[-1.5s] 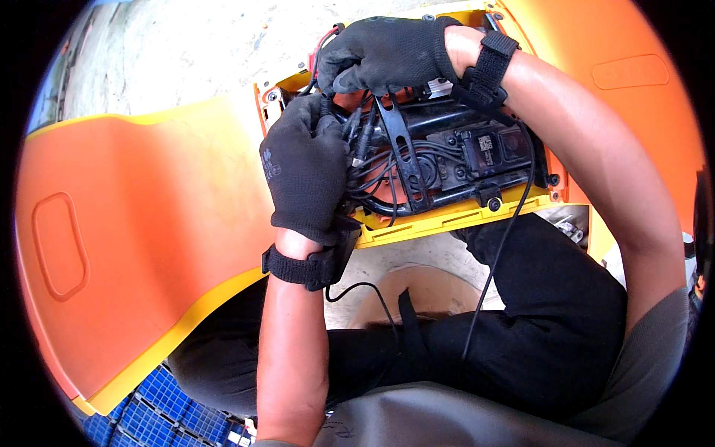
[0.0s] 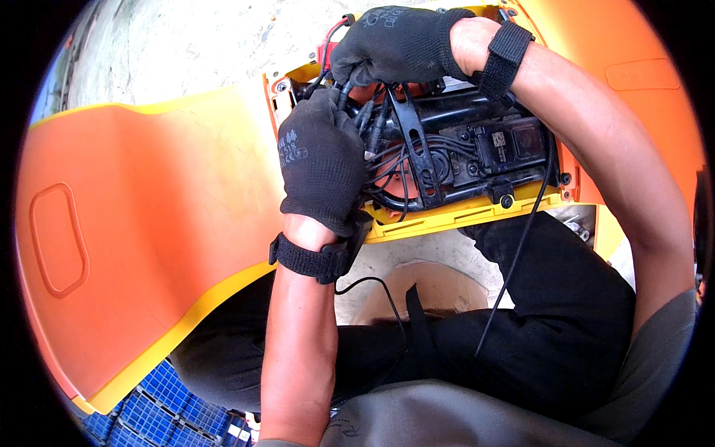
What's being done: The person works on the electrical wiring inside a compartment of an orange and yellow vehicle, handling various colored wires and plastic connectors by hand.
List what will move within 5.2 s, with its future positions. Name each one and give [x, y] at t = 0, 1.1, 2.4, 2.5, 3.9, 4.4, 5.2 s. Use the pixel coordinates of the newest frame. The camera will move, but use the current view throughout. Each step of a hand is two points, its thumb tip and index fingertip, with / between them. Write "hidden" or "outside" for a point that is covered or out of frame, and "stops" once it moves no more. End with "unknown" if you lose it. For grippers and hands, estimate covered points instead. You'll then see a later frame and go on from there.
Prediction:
short black controller cable with plug: [345, 91] [339, 82] [337, 85] [337, 85] [353, 55] stops
left hand: [343, 113]/[345, 104] [333, 99]/[343, 97] [342, 111]/[339, 107] [343, 111]/[340, 107] [343, 104]/[341, 92] [352, 89]/[350, 94] [354, 87]/[344, 96]
right hand: [366, 83]/[350, 75] [359, 66]/[343, 67] [365, 71]/[328, 66] [366, 70]/[329, 66] [404, 27]/[403, 28] [411, 40]/[417, 38] [405, 44]/[417, 41]

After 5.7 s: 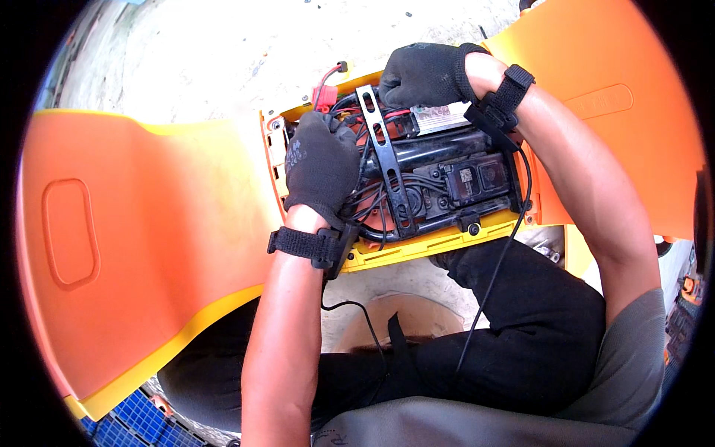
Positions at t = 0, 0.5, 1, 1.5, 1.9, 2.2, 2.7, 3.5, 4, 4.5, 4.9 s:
bundle of black cables with connectors: [364, 196] [361, 197] [359, 196] [358, 197] [357, 198] [357, 201] stops
short black controller cable with plug: [344, 101] [344, 101] [344, 101] [344, 101] [326, 123] stops
left hand: [340, 130]/[328, 133] [343, 133]/[335, 136] [336, 128]/[330, 133] [334, 129]/[327, 130] [333, 137]/[330, 134] [329, 136]/[319, 143] [318, 148]/[310, 155] [321, 143]/[321, 147] [313, 146]/[308, 136] [311, 145]/[310, 135] [317, 148]/[319, 142]
right hand: [387, 97]/[404, 92] [387, 103]/[400, 100] [389, 100]/[404, 101] [376, 94]/[385, 90] [351, 131]/[334, 126] [337, 114]/[323, 110] [334, 121]/[322, 119] [331, 119]/[323, 115] [334, 125]/[325, 121] [340, 118]/[326, 120] [342, 113]/[324, 115]

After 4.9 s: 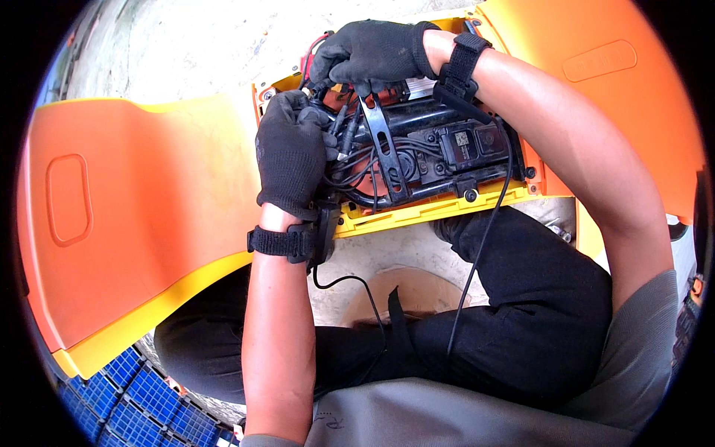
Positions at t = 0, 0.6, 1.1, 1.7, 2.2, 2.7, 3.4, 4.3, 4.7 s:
bundle of black cables with connectors: [349, 167] [352, 165] [351, 166] [362, 162] [358, 162] [361, 160] [354, 168] [354, 154] [353, 164]
long black cable with round plug: hidden hidden hidden hidden hidden [408, 105] [509, 99] [407, 130] [390, 136]
left hand: [314, 114]/[316, 108] [315, 113]/[313, 104] [318, 114]/[316, 108] [320, 105]/[313, 103] [309, 103]/[314, 90] [315, 103]/[317, 90] [334, 108]/[339, 95] [305, 113]/[307, 116] [309, 115]/[308, 112]
right hand: [337, 80]/[321, 83] [362, 34]/[357, 44] [368, 59]/[370, 60] [435, 95]/[432, 86] [447, 109]/[432, 89] [442, 114]/[430, 100] [512, 70]/[509, 72] [369, 74]/[362, 62] [340, 89]/[323, 81]

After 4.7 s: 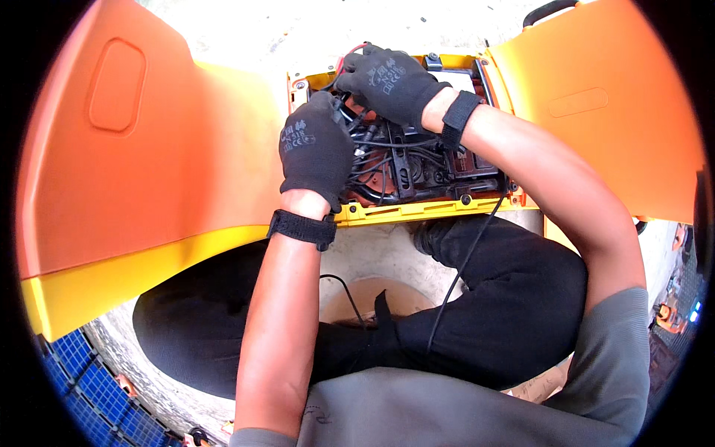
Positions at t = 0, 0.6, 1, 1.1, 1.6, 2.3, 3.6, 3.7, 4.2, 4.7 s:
bundle of black cables with connectors: [364, 162] [357, 163] [356, 162] [355, 163] [353, 163] stops
long black cable with round plug: [397, 144] [390, 144] [393, 146] [391, 146] [392, 145] [392, 145] [389, 147] [387, 147] stops

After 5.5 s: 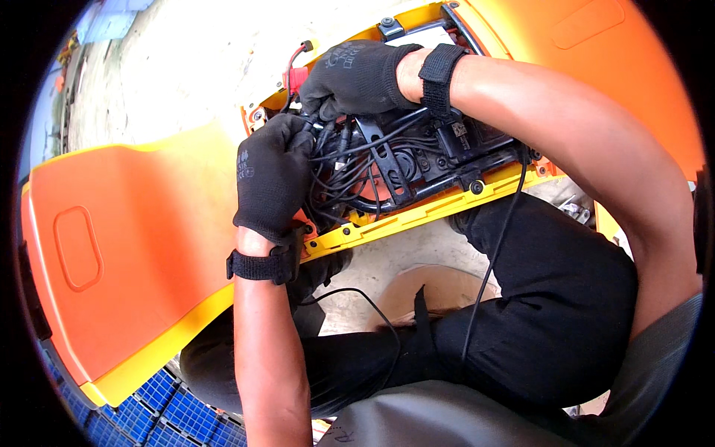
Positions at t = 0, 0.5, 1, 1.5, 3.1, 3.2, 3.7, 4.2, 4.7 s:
long black cable with round plug: [372, 143] [372, 145] [372, 147] [373, 157] stops
left hand: [306, 136]/[303, 134] [304, 138]/[302, 135] [306, 139]/[304, 135] [300, 150]/[301, 139] [305, 150]/[304, 146] [305, 150]/[304, 147] [305, 150]/[304, 142] [304, 145]/[303, 137] [308, 140]/[309, 131]

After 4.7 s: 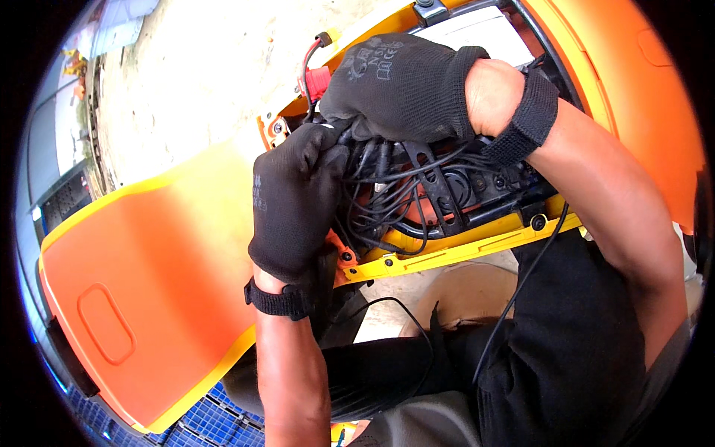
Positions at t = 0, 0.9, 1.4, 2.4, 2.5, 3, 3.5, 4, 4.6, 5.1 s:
bundle of black cables with connectors: [374, 201] [372, 193] [390, 175] [384, 169] [384, 169] [383, 165] [370, 189] [362, 156] [377, 154] [378, 154]
long black cable with round plug: [419, 170] [420, 155] [423, 142] [431, 141] [430, 145] hidden hidden hidden [433, 188] [433, 188]
left hand: [340, 156]/[340, 143] [331, 154]/[323, 151] [362, 164]/[356, 147] [456, 350]/[455, 328] [452, 341]/[453, 322] [421, 304]/[415, 285] [407, 287]/[403, 266] [393, 234]/[383, 180] [399, 240]/[397, 202] [398, 236]/[399, 200]
right hand: [364, 115]/[347, 107] [379, 16]/[376, 11] [501, 105]/[492, 92] [453, 121]/[459, 104] [432, 101]/[439, 89] [391, 126]/[343, 119] [399, 150]/[372, 138] [407, 157]/[367, 139] [374, 80]/[366, 63] [370, 91]/[365, 62]

